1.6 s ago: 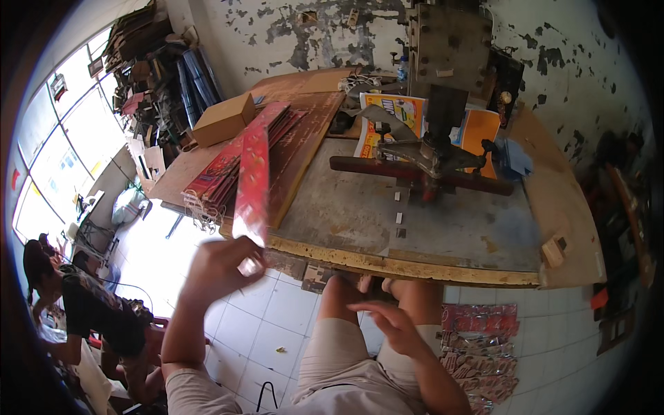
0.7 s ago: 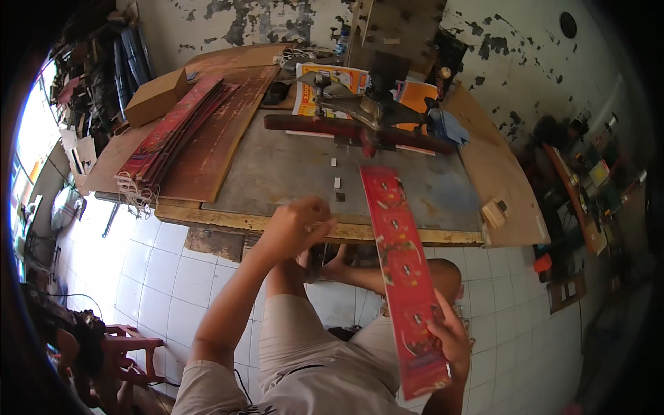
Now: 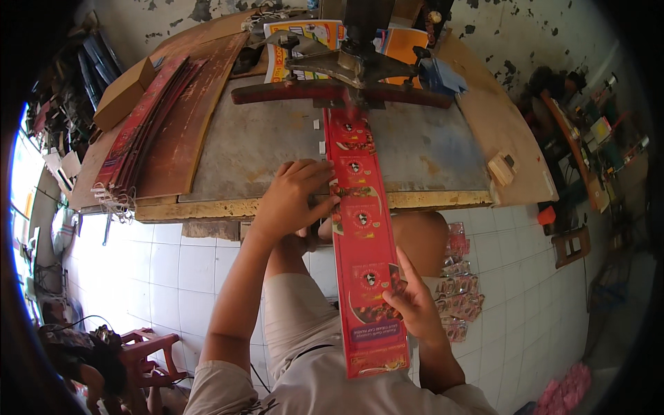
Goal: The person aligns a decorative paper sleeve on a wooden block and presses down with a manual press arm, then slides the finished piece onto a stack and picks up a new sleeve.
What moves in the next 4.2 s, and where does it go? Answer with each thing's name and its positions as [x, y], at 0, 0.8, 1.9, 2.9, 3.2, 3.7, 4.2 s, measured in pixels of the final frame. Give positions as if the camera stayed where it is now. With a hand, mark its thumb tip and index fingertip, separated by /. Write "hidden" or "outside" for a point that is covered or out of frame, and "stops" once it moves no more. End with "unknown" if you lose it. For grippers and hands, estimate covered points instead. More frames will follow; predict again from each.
wooden block with dark patch: [501, 169] [501, 169] [501, 169] [501, 167] [502, 168] [395, 179] [395, 179]
left hand: [333, 199]/[332, 173] [332, 198]/[332, 171] [334, 197]/[331, 164] [331, 206]/[325, 179] [321, 222]/[318, 200] [313, 222]/[311, 200] [312, 221]/[310, 200]
right hand: [385, 293]/[398, 249] [392, 283]/[399, 246] [378, 188]/[380, 163] [496, 173]/[506, 160] [501, 178]/[505, 166] [402, 213]/[402, 191] [435, 161]/[443, 149]

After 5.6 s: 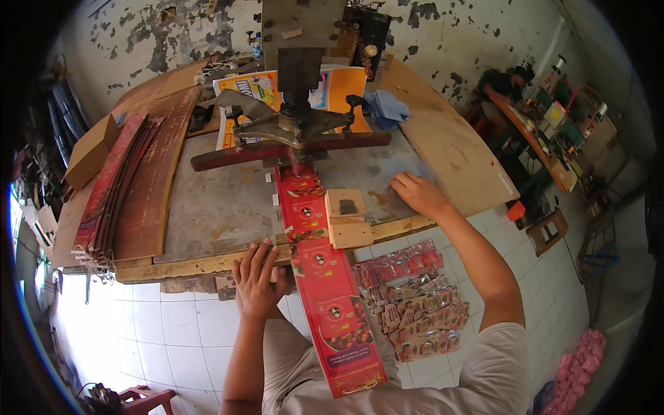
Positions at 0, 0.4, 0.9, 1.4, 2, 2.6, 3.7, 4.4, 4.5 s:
small clear plastic pouch: hidden [398, 186] [414, 137] [364, 190] [343, 185] [341, 198] [342, 205] stops
left hand: [278, 268]/[273, 248] [278, 270]/[273, 248] [276, 271]/[270, 247] [331, 207]/[306, 174] [307, 183]/[300, 182] [311, 201]/[307, 187] [321, 222]/[326, 206] [300, 257]/[292, 229] [300, 257]/[292, 229]
right hand: [398, 193]/[394, 185] [395, 190]/[394, 187] [426, 143]/[420, 144] [394, 174]/[383, 169] [369, 181]/[373, 171] [368, 199]/[374, 178] [361, 218]/[357, 203] [356, 258]/[353, 234] [355, 260]/[352, 235]

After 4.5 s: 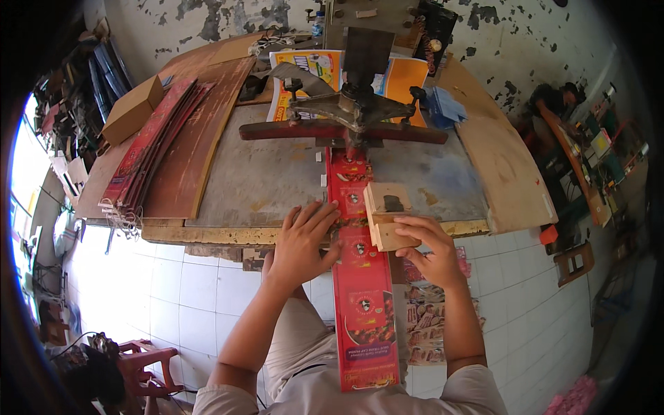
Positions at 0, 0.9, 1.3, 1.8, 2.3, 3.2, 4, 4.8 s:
wooden block with dark patch: [392, 216] [350, 165] [351, 167] [351, 168] [354, 177] [509, 196] stops
small clear plastic pouch: [390, 199] [349, 152] hidden hidden hidden hidden hidden hidden
left hand: [338, 242]/[336, 212] [337, 243]/[335, 215] [337, 244]/[335, 215] [338, 245]/[336, 216] [335, 246]/[333, 217] [314, 261]/[311, 239] [318, 261]/[312, 240] [320, 261]/[317, 238]
right hand: [395, 255]/[397, 229] [352, 191]/[352, 172] [353, 190]/[352, 169] [353, 189]/[354, 170] [358, 207]/[357, 187] [475, 215]/[482, 201] [455, 237]/[457, 218] [434, 258]/[444, 238]

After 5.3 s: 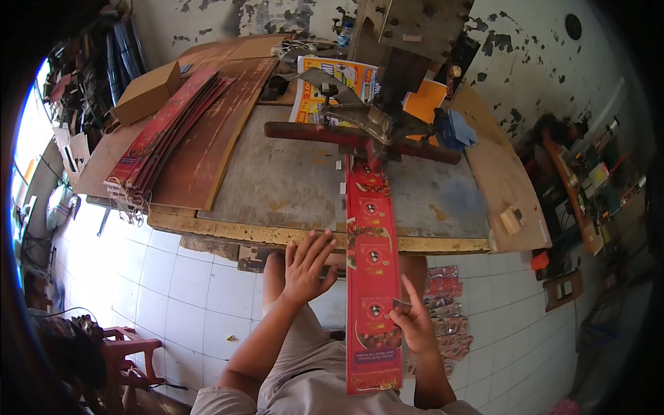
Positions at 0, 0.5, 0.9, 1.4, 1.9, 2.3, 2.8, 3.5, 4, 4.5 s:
long red printed paper sleeve: [372, 267] [371, 242] [371, 231] [372, 237] stops
wooden block with dark patch: [510, 219] [510, 219] [510, 219] [510, 219] [510, 219] [510, 219] [510, 219] [513, 218] [385, 240] [383, 240]
left hand: [332, 265]/[332, 241] [339, 254]/[340, 226] [347, 251]/[348, 223] stops
right hand: [392, 312]/[403, 279] [388, 278]/[396, 249] [390, 257]/[395, 232] [393, 241]/[394, 225] [394, 241]/[395, 225] [395, 241]/[394, 224] [430, 231]/[435, 215] [509, 223]/[513, 211] [385, 274]/[389, 253] [439, 207]/[442, 200]

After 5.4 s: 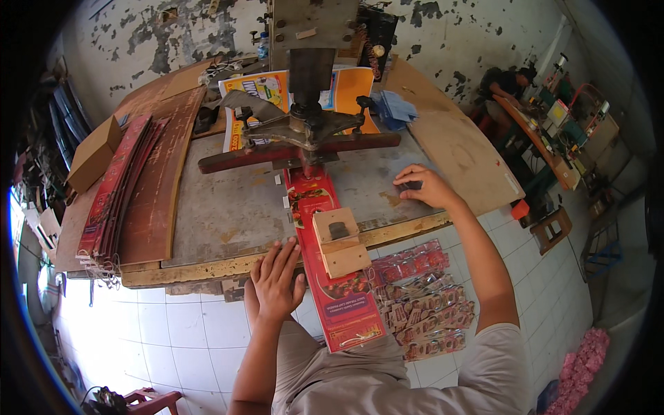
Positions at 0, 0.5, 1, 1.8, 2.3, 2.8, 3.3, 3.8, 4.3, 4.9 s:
small clear plastic pouch: hidden hidden hidden [416, 178] [414, 179] [417, 176] [375, 192] [327, 196] [334, 223] [334, 225]
left hand: [299, 273]/[295, 247] [299, 273]/[295, 247] [297, 274]/[294, 249] [299, 274]/[295, 249] [298, 276]/[294, 250] [298, 275]/[294, 249] [309, 233]/[291, 194] [303, 207]/[280, 177] [312, 245]/[309, 219] [315, 247]/[319, 234]
right hand: [401, 201]/[396, 184] [399, 197]/[397, 185] [408, 194]/[407, 168] [410, 181]/[408, 161] [409, 180]/[408, 165] [432, 150]/[434, 150] [406, 170]/[400, 157] [352, 192]/[351, 175] [358, 231]/[355, 214] [356, 238]/[354, 225]

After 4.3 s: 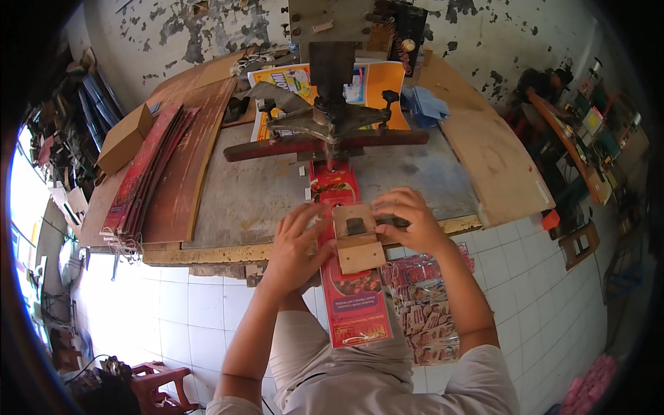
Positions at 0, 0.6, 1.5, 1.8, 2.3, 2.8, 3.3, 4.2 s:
wooden block with dark patch: [358, 238] [358, 238] [358, 237] [358, 238] [353, 223] [334, 175] stops
small clear plastic pouch: [354, 218] [354, 220] [353, 220] [354, 220] [348, 207] [331, 160] hidden hidden
left hand: [329, 238]/[328, 212] [333, 241]/[338, 228] [323, 246]/[320, 224] [318, 247]/[309, 221] [321, 245]/[321, 222] [321, 246]/[321, 225] stops
right hand: [378, 228]/[375, 211] [375, 235]/[374, 221] [375, 257]/[374, 234] [369, 275]/[365, 251] [367, 261]/[363, 237] [340, 201]/[339, 184] [341, 204]/[340, 185] [342, 199]/[340, 179]

